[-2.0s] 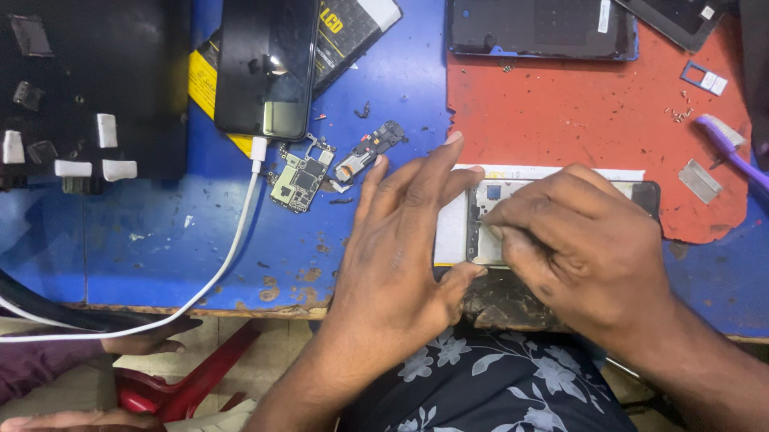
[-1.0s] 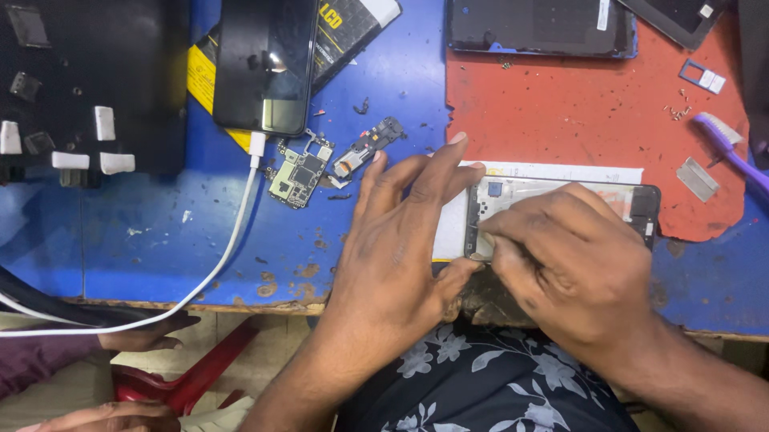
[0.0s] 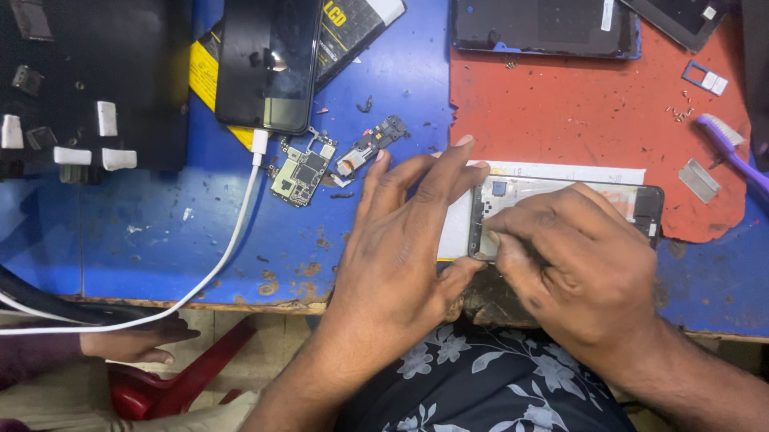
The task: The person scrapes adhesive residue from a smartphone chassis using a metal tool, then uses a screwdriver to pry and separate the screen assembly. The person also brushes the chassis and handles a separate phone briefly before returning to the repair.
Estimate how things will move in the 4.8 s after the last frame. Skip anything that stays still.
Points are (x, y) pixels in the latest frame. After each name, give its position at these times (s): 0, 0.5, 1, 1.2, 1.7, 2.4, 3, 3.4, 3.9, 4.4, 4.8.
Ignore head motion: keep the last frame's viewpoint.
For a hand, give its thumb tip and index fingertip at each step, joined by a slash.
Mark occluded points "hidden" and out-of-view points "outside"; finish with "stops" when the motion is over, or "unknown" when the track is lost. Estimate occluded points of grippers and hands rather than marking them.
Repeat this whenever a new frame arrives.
silver smartphone chassis with black rim: (565, 221) (566, 222) (567, 221) (570, 220) (553, 232) (556, 246) (544, 241) stops
small metal scraper blade: (488, 241) (485, 256) (482, 262) (483, 261) (516, 222) (566, 162) (549, 159) (539, 160) (539, 160) (536, 167) (534, 177)
left hand: (477, 268)/(461, 136) (473, 266)/(463, 136) (468, 262)/(465, 136) (468, 263)/(467, 134) (480, 233)/(474, 125) (539, 347)/(556, 237) (552, 350)/(543, 236) (549, 349)/(539, 242) (551, 344)/(545, 237) stops
right hand: (504, 236)/(500, 222) (499, 253)/(495, 237) (496, 268)/(491, 248) (503, 278)/(491, 250) (620, 248)/(628, 233) (578, 166)/(584, 151) (564, 159)/(568, 148) (550, 164)/(556, 154) (556, 162)/(556, 148) (551, 173)/(552, 156) (550, 182)/(551, 164)

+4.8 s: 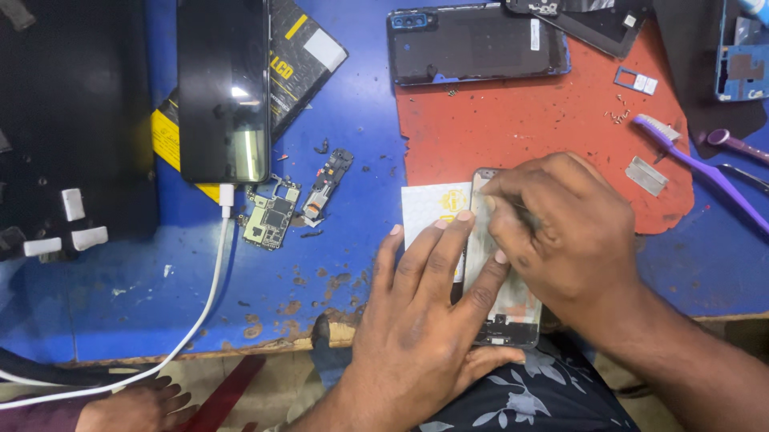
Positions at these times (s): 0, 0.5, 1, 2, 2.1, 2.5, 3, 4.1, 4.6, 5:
silver smartphone chassis with black rim: (505, 258) (506, 260) (508, 259) (503, 255) (502, 256) (501, 252) (497, 227) stops
small metal scraper blade: (485, 202) (484, 216) (481, 235) (471, 286) (471, 290) (485, 279) (503, 266) (471, 282) (468, 297) (468, 290)
left hand: (523, 358)/(500, 254) (506, 359)/(493, 260) (508, 362)/(471, 276) (494, 353)/(463, 245) (496, 351)/(461, 244) (482, 349)/(462, 242) (500, 336)/(461, 234) (484, 328)/(450, 218) (469, 323)/(448, 220) (471, 323)/(450, 222)
right hand: (501, 205)/(498, 189) (500, 215)/(497, 199) (493, 238)/(492, 222) (488, 283)/(482, 267) (487, 289)/(481, 274) (484, 310)/(479, 292) (512, 265)/(512, 251) (482, 285)/(482, 271) (477, 301)/(478, 285) (480, 297)/(480, 282)

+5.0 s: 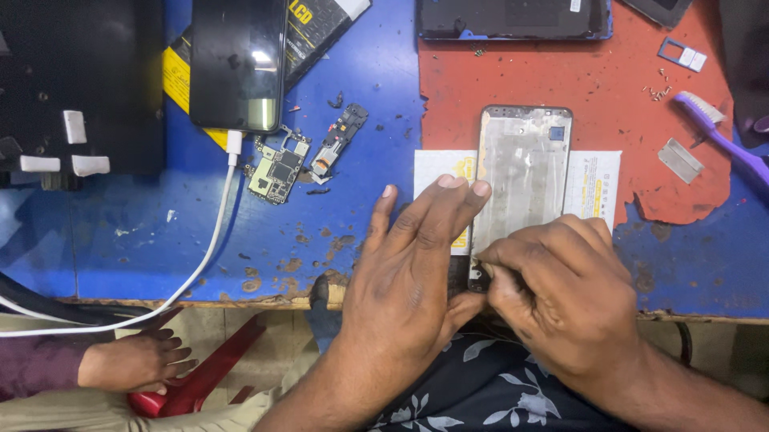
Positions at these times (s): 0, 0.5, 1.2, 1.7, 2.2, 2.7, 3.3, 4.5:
small metal scraper blade: (482, 266) (480, 271) (485, 276) (483, 280) (479, 290) (479, 292) (493, 247) (645, 229)
purple toothbrush: (740, 152) (740, 152) (740, 152) (740, 152) (740, 152) (740, 152) (740, 152) (765, 159)
left hand: (481, 300)/(469, 191) (480, 303)/(470, 191) (481, 303)/(468, 192) (480, 302)/(467, 193) (476, 303)/(469, 193) (477, 302)/(470, 192) (487, 304)/(468, 194) (489, 286)/(493, 252)
right hand: (494, 275)/(495, 258) (491, 277)/(495, 263) (492, 283)/(496, 266) (491, 285)/(495, 272) (487, 294)/(490, 279) (489, 300)/(489, 280) (507, 254)/(504, 240) outside

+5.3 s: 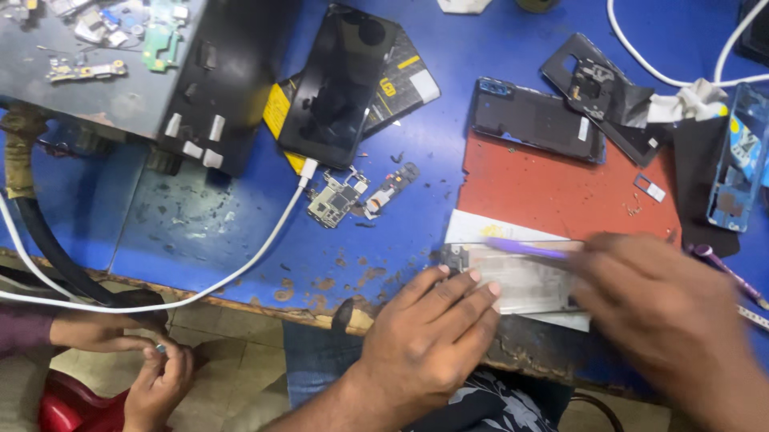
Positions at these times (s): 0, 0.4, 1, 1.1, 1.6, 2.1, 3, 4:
silver smartphone chassis with black rim: (519, 278) (508, 277) (510, 272) (505, 270) (501, 273) (497, 271) (507, 268) (507, 259)
purple toothbrush: (565, 256) (516, 245) (565, 262) (589, 256) (651, 316) (621, 299) (721, 295) (721, 295)
left hand: (484, 336)/(491, 310) (487, 329)/(495, 302) (485, 317)/(504, 297) (490, 315)/(506, 297) (493, 315)/(510, 301) (500, 318)/(514, 302) (295, 366)/(293, 347) (407, 344)/(407, 343)
right hand: (584, 288)/(581, 271) (562, 278)/(558, 257) (603, 297)/(609, 280) (610, 292)/(617, 277) (652, 328)/(663, 308) (639, 336)/(644, 317) (614, 339)/(626, 329) (604, 322)/(611, 290)

